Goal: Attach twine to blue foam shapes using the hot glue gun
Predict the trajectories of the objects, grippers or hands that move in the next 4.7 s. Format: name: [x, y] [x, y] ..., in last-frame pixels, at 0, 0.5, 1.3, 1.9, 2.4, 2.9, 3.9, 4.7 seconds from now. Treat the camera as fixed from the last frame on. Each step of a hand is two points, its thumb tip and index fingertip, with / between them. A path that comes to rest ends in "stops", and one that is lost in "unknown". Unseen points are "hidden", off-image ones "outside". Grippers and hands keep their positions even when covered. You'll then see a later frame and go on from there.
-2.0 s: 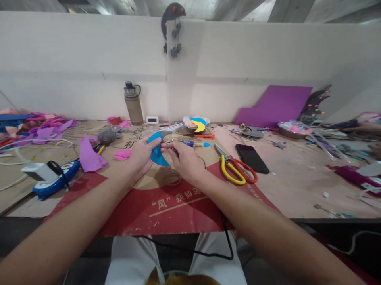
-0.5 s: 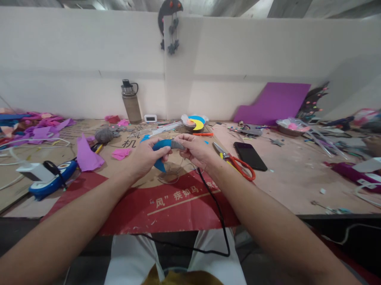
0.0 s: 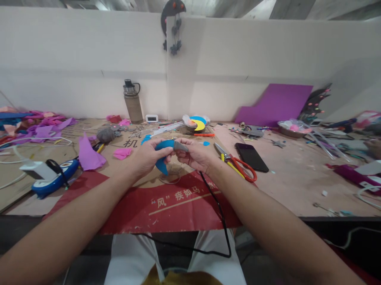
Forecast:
blue foam crescent with gray tip: [161, 149] [158, 147] [159, 147] [160, 148] [159, 146] [167, 135] [151, 129] [140, 128]
left hand: [174, 149]/[172, 151] [172, 146]/[168, 144] [172, 146]/[168, 145] [174, 148]/[169, 145] [169, 147]/[166, 145] [158, 137]/[155, 135] [162, 139]/[160, 143] [158, 132]/[155, 134]
right hand: [174, 146]/[178, 146] [171, 149]/[176, 148] [173, 142]/[175, 144] [174, 143]/[176, 146] [172, 147]/[174, 145] [183, 144]/[177, 147] [172, 147]/[174, 141] [164, 153]/[168, 162]

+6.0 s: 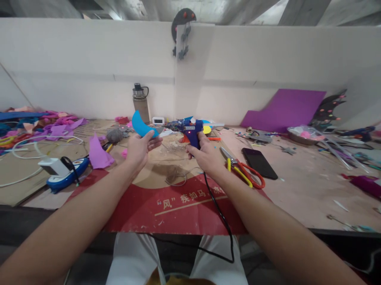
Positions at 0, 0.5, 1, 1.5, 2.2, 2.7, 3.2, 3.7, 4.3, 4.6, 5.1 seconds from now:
blue foam crescent with gray tip: [141, 127] [141, 127] [144, 127] [143, 127] [146, 126] [142, 125] [146, 125] [141, 124] [144, 125] [146, 125] [148, 125]
blue hot glue gun: [191, 130] [185, 134] [185, 135] [184, 135] [186, 133] [185, 134] [187, 132] [185, 135] [187, 134] [188, 132] [192, 131]
left hand: [155, 131]/[153, 133] [154, 131]/[153, 133] [158, 133]/[157, 134] [157, 132]/[156, 133] [161, 133]/[159, 134] [156, 131]/[155, 132] [161, 133]/[159, 135] [156, 131]/[155, 132] [159, 132]/[158, 134] [160, 133]/[160, 135] [162, 133]/[161, 136]

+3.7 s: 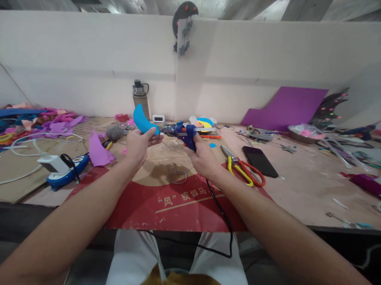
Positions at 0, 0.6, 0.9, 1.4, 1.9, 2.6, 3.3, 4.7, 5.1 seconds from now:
blue foam crescent with gray tip: [142, 121] [145, 122] [146, 122] [148, 122] [147, 123] [141, 124] [144, 119] [156, 148] [155, 147]
blue hot glue gun: [186, 132] [188, 131] [189, 130] [193, 128] [190, 130] [186, 133] [194, 130] [187, 143] [193, 136]
left hand: [157, 128]/[156, 129] [160, 129]/[159, 131] [161, 130]/[160, 133] [163, 131]/[161, 133] [160, 130]/[159, 132] [154, 128]/[153, 130] [160, 129]/[158, 131] [155, 139]/[161, 134] [154, 137]/[159, 132]
right hand: [187, 147]/[182, 134] [187, 145]/[184, 133] [187, 144]/[184, 133] [189, 142]/[188, 133] [186, 145]/[184, 133] [186, 148]/[183, 136] [188, 143]/[187, 134] [191, 151]/[184, 138] [193, 148]/[191, 136]

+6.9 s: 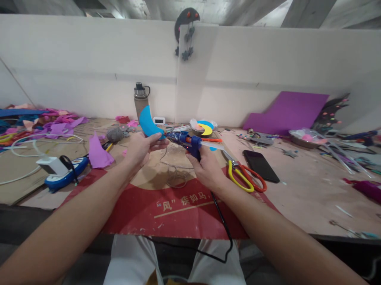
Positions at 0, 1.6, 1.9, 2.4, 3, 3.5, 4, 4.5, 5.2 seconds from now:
blue foam crescent with gray tip: [148, 126] [158, 148] [161, 152] [158, 147] [157, 146] [158, 146] [147, 123] [149, 125] [154, 148]
blue hot glue gun: [189, 142] hidden [193, 140] [193, 140] [195, 140] [191, 142] [196, 137] [191, 140] [191, 139]
left hand: [163, 134]/[162, 134] [156, 139]/[161, 136] [157, 140]/[163, 137] [156, 138]/[160, 134] [153, 137]/[159, 133] [154, 136]/[158, 133] [163, 134]/[160, 135] [165, 136]/[162, 136] [156, 138]/[159, 136]

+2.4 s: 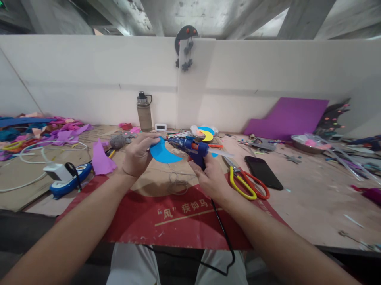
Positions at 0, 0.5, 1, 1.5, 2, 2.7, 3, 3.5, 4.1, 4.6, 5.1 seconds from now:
blue foam crescent with gray tip: [160, 154] [159, 152] [160, 152] [150, 131] [152, 132] [156, 155] [153, 164] [154, 169] [159, 172] [160, 173] [159, 169]
blue hot glue gun: [193, 147] [196, 147] [192, 149] [197, 144] [192, 147] [192, 146] [194, 144] [196, 141] [197, 142] [198, 141] [203, 139]
left hand: [158, 145]/[162, 141] [156, 144]/[161, 141] [156, 143]/[160, 140] [164, 141]/[162, 141] [167, 143]/[164, 143] [158, 145]/[161, 143] [160, 151]/[165, 151] [165, 158]/[169, 157] [166, 160]/[173, 160] [166, 161]/[175, 160] [165, 155]/[171, 155]
right hand: [191, 161]/[189, 153] [192, 160]/[191, 152] [191, 162]/[188, 153] [193, 158]/[191, 152] [191, 159]/[188, 151] [192, 160]/[189, 149] [193, 156]/[194, 156] [198, 152]/[200, 150] [199, 150]/[199, 149] [201, 149]/[203, 150] [203, 150]/[203, 147]

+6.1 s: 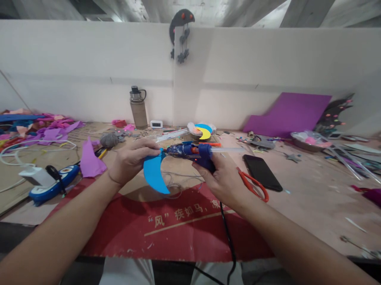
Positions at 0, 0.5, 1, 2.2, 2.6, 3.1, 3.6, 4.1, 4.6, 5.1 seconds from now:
blue foam crescent with gray tip: [152, 173] [153, 174] [153, 173] [151, 169] [152, 174] [152, 178] [153, 173] [150, 163] [139, 136] [139, 137]
blue hot glue gun: [195, 152] [195, 151] [196, 152] [200, 140] [198, 143] [199, 147] [199, 153] [195, 163] [194, 161] [194, 159]
left hand: [157, 158]/[161, 155] [156, 159]/[162, 156] [156, 158]/[161, 155] [158, 154]/[161, 153] [156, 158]/[162, 157] [157, 163]/[164, 161] [156, 159]/[163, 156] [154, 150]/[155, 149] [158, 144]/[156, 143] [159, 145]/[156, 144]
right hand: [196, 164]/[195, 153] [198, 163]/[196, 151] [198, 164]/[196, 153] [200, 150]/[202, 150] [197, 156]/[200, 157] [199, 159]/[197, 150] [200, 163]/[197, 153] [202, 172]/[195, 159] unknown

